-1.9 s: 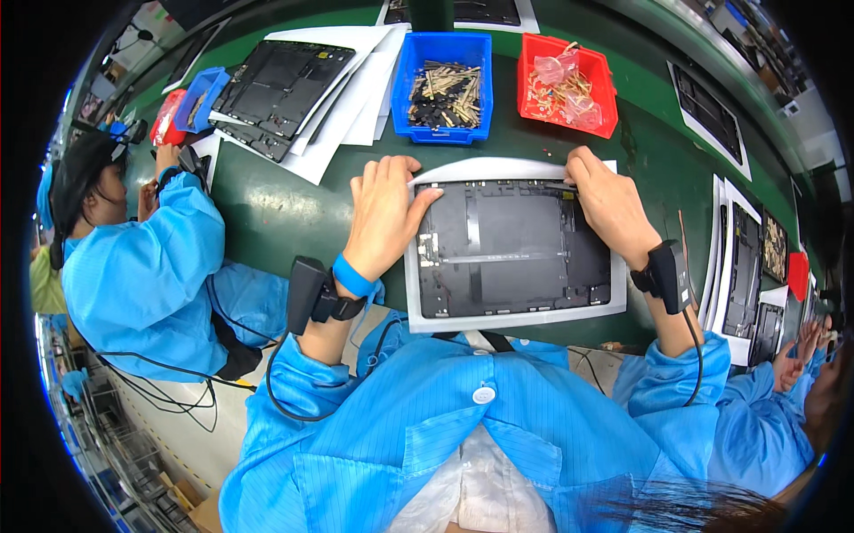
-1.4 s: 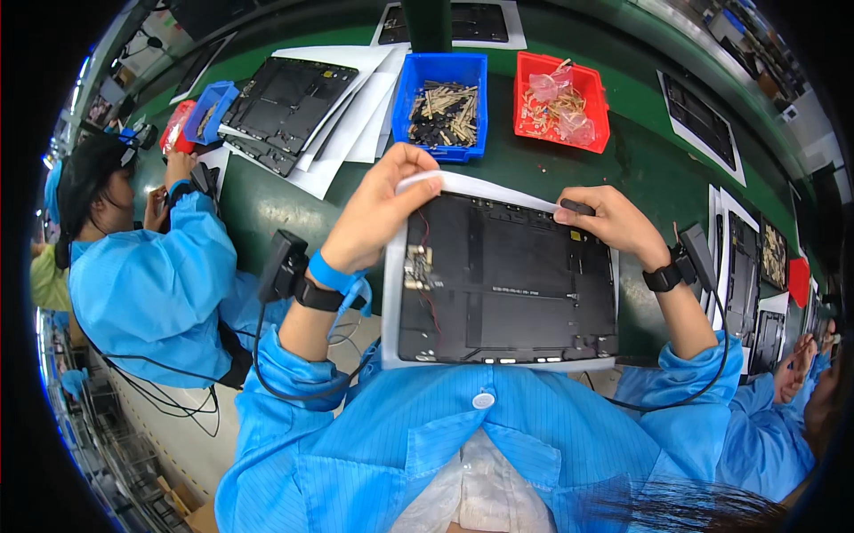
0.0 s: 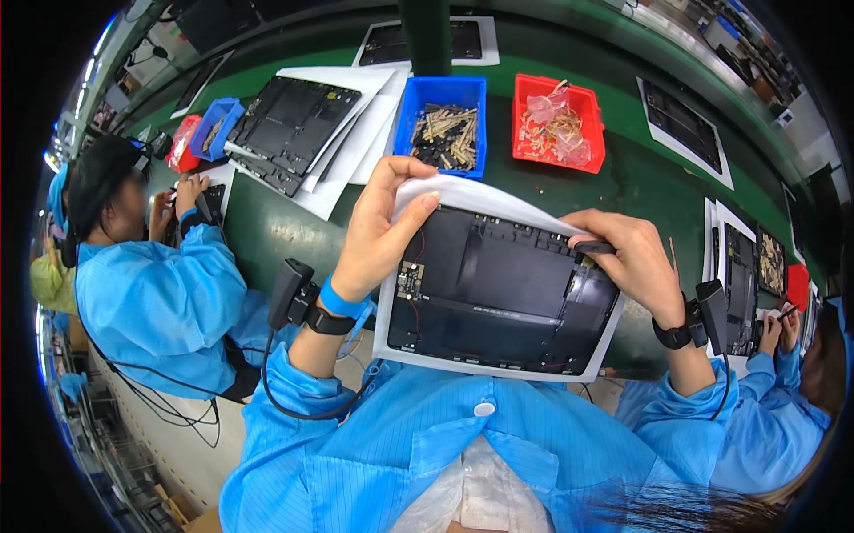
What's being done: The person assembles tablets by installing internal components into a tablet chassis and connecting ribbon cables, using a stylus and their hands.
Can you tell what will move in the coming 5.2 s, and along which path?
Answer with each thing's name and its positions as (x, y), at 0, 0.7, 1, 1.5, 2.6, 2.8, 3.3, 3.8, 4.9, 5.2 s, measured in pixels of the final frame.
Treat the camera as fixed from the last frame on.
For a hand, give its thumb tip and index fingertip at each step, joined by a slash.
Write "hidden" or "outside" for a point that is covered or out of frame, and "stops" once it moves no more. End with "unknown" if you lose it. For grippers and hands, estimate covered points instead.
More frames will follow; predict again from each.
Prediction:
black tablet chassis: (499, 293) (593, 45) (547, 46) (467, 39) stops
white foam sheet: (499, 284) (593, 51) (550, 52) (473, 44) stops
black tablet chassis: (422, 40) (422, 40) (422, 40) (422, 40) (422, 40) (422, 40) (346, 37) (405, 20) (512, 272) (501, 274)
white foam sheet: (426, 44) (426, 44) (426, 44) (426, 44) (426, 44) (426, 44) (342, 39) (403, 25) (515, 275) (507, 277)
black stylus-like tweezers: (594, 247) (644, 73) (598, 71) (659, 152) (464, 26) (470, 20) (484, 6) outside (621, 313) (588, 199)
left hand: (434, 198)/(427, 168) (360, 66)/(357, 59) (383, 46)/(386, 41) (468, 155)/(460, 164) (509, 398)/(523, 398) (393, 344)/(436, 337) (363, 317)/(402, 309) (459, 116)/(462, 109) (445, 85)/(445, 92) (444, 89)/(436, 100)
right hand: (583, 248)/(576, 228) (614, 70)/(618, 74) (591, 71)/(602, 79) (669, 152)/(666, 133) (486, 40)/(501, 43) (448, 62)/(460, 64) (438, 48)/(443, 47) (494, 17)/(489, 16) (593, 315)/(594, 298) (554, 198)/(560, 179)

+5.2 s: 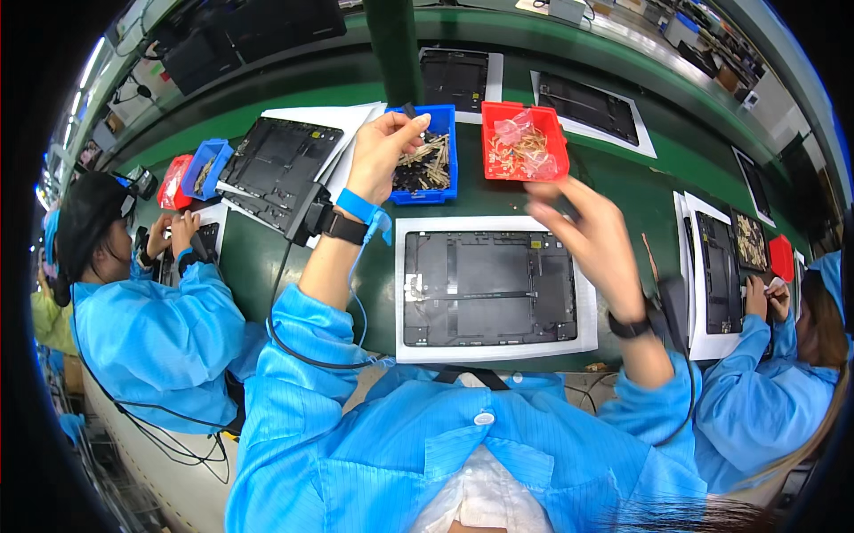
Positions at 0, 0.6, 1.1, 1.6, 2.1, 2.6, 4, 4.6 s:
black stylus-like tweezers: (563, 209) (489, 123) (468, 120) (494, 154) (534, 186) (547, 184) (566, 221) (569, 149)
thin gold circuit strip with black ribbon cable: (414, 119) (426, 126) (432, 124) (442, 172) (486, 197) (504, 200) (525, 177) (527, 126)
left hand: (426, 121)/(419, 132) (429, 132)/(422, 142) (427, 136)/(424, 143) (431, 166)/(423, 175) (482, 196)/(467, 199) (490, 209)/(496, 196) (516, 198)/(513, 196) (521, 139)/(518, 146)
right hand: (532, 211)/(536, 194) (446, 131)/(445, 137) (433, 128)/(431, 138) (451, 174)/(456, 171) (495, 205)/(500, 203) (509, 205)/(512, 205) (541, 201)/(542, 189) (543, 147)/(549, 131)

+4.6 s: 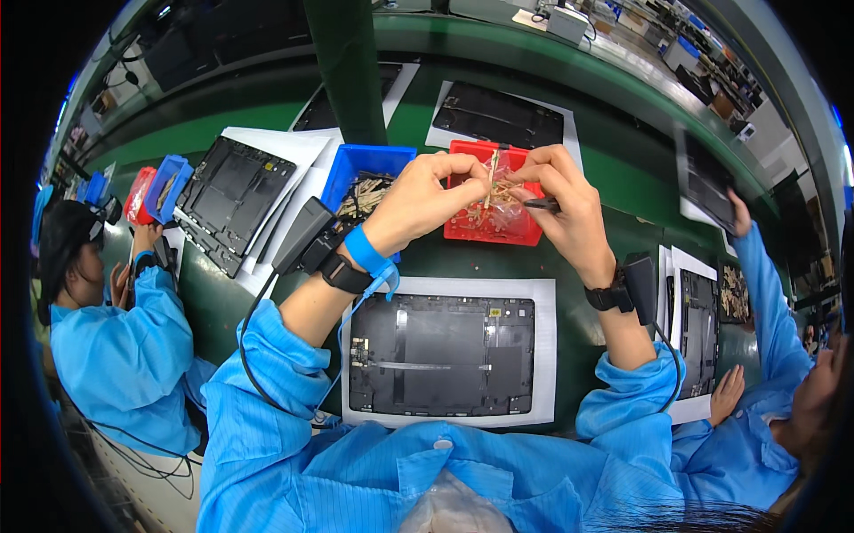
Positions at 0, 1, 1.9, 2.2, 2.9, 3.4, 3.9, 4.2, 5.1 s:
black stylus-like tweezers: (540, 204) (535, 207) (541, 236) (538, 233) (517, 275) (516, 290) (506, 282) (529, 219) (465, 378)
thin gold circuit strip with black ribbon cable: (492, 173) (479, 187) (488, 223) (482, 239) (472, 236) (467, 246) (471, 300) (462, 268) (420, 320)
left hand: (483, 190)/(480, 197) (482, 213)/(479, 207) (465, 250)/(487, 227) (456, 258)/(473, 236) (453, 242)/(456, 221) (451, 256)/(453, 248) (462, 281)/(463, 279) (438, 258)/(445, 258) (406, 315)/(417, 319)
right hand: (510, 199)/(519, 182) (484, 204)/(485, 185) (488, 246)/(487, 235) (484, 254)/(480, 242) (477, 251)/(483, 244) (469, 266)/(481, 249) (491, 282)/(478, 263) (492, 229)/(498, 213) (450, 370)/(447, 358)

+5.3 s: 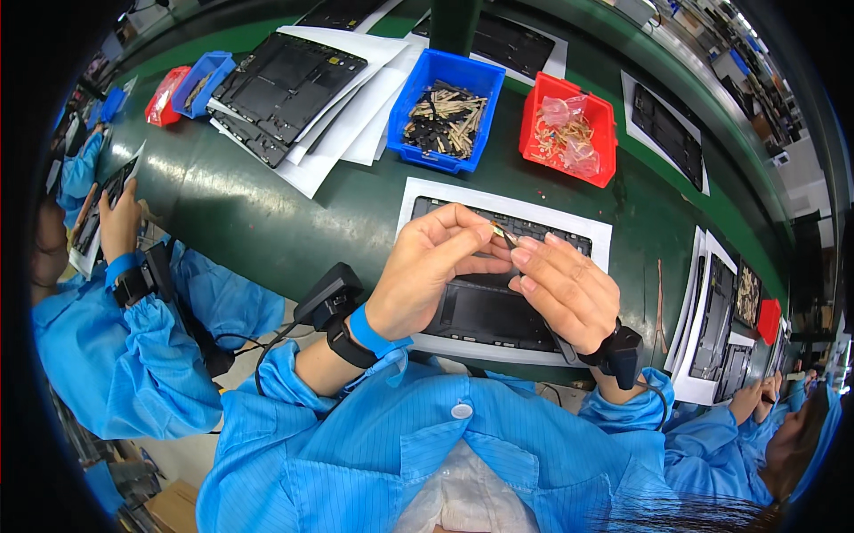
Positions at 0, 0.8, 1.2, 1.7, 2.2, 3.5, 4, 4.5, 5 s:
black stylus-like tweezers: (536, 296) (503, 210) (505, 212) (504, 213) (507, 210) (521, 210) (522, 212) (539, 222) (538, 220)
thin gold circuit strip with black ribbon cable: (498, 232) (445, 206) (445, 205) (454, 206) (456, 204) (465, 207) (473, 210) stops
left hand: (483, 226)/(493, 232) (424, 241)/(434, 218) (425, 240)/(434, 216) (428, 239)/(448, 212) (425, 236)/(448, 211) (425, 235)/(452, 212) (433, 239)/(468, 215) (431, 239)/(468, 216) unknown
right hand: (519, 291)/(525, 277) (479, 213)/(483, 203) (478, 213)/(482, 203) (474, 213)/(482, 205) (480, 213)/(488, 202) (493, 209)/(499, 205) (493, 216)/(499, 207) (512, 221)/(518, 213) (510, 219)/(515, 212)

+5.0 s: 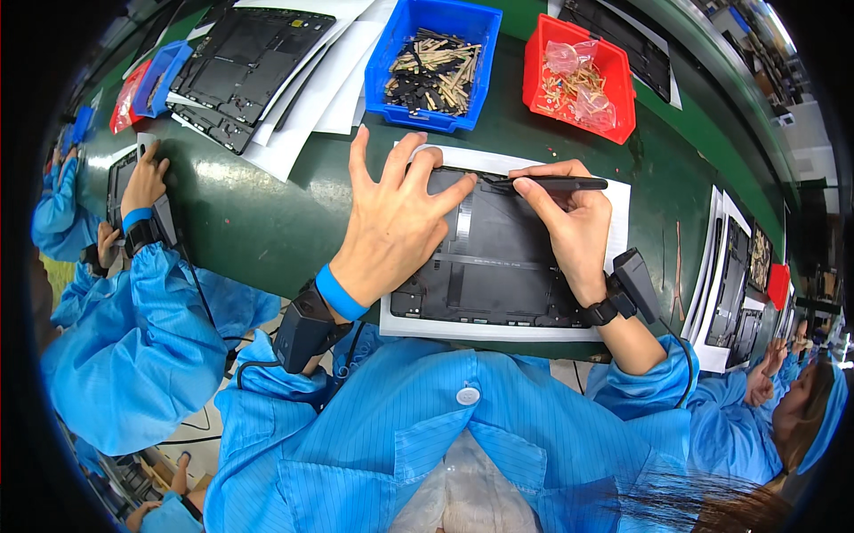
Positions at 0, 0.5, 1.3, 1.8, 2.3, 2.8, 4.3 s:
black stylus-like tweezers: (551, 183) (551, 182) (548, 186) (545, 188) (542, 191) (542, 190) (539, 202)

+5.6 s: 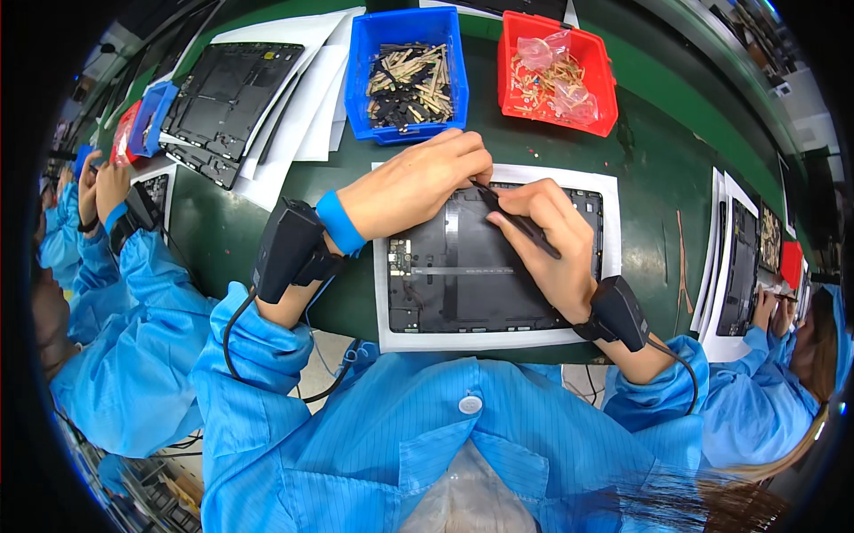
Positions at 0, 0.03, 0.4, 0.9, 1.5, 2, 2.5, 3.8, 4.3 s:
black stylus-like tweezers: (518, 221) (519, 220) (532, 216) (528, 213) (502, 241) (505, 249) (524, 225) (520, 213) (530, 216)
left hand: (468, 186)/(478, 177) (468, 186)/(478, 177) (462, 176)/(470, 167) (462, 178)/(470, 168) (471, 182)/(481, 176) (467, 183)/(476, 177) (435, 185)/(440, 176) (467, 178)/(465, 171) (469, 181)/(469, 171)
right hand: (498, 220)/(507, 209) (498, 217)/(507, 204) (501, 210)/(512, 196) (499, 209)/(510, 195) (493, 241)/(493, 228) (495, 242)/(493, 229) (496, 214)/(506, 209) (494, 204)/(505, 199) (502, 205)/(513, 197)

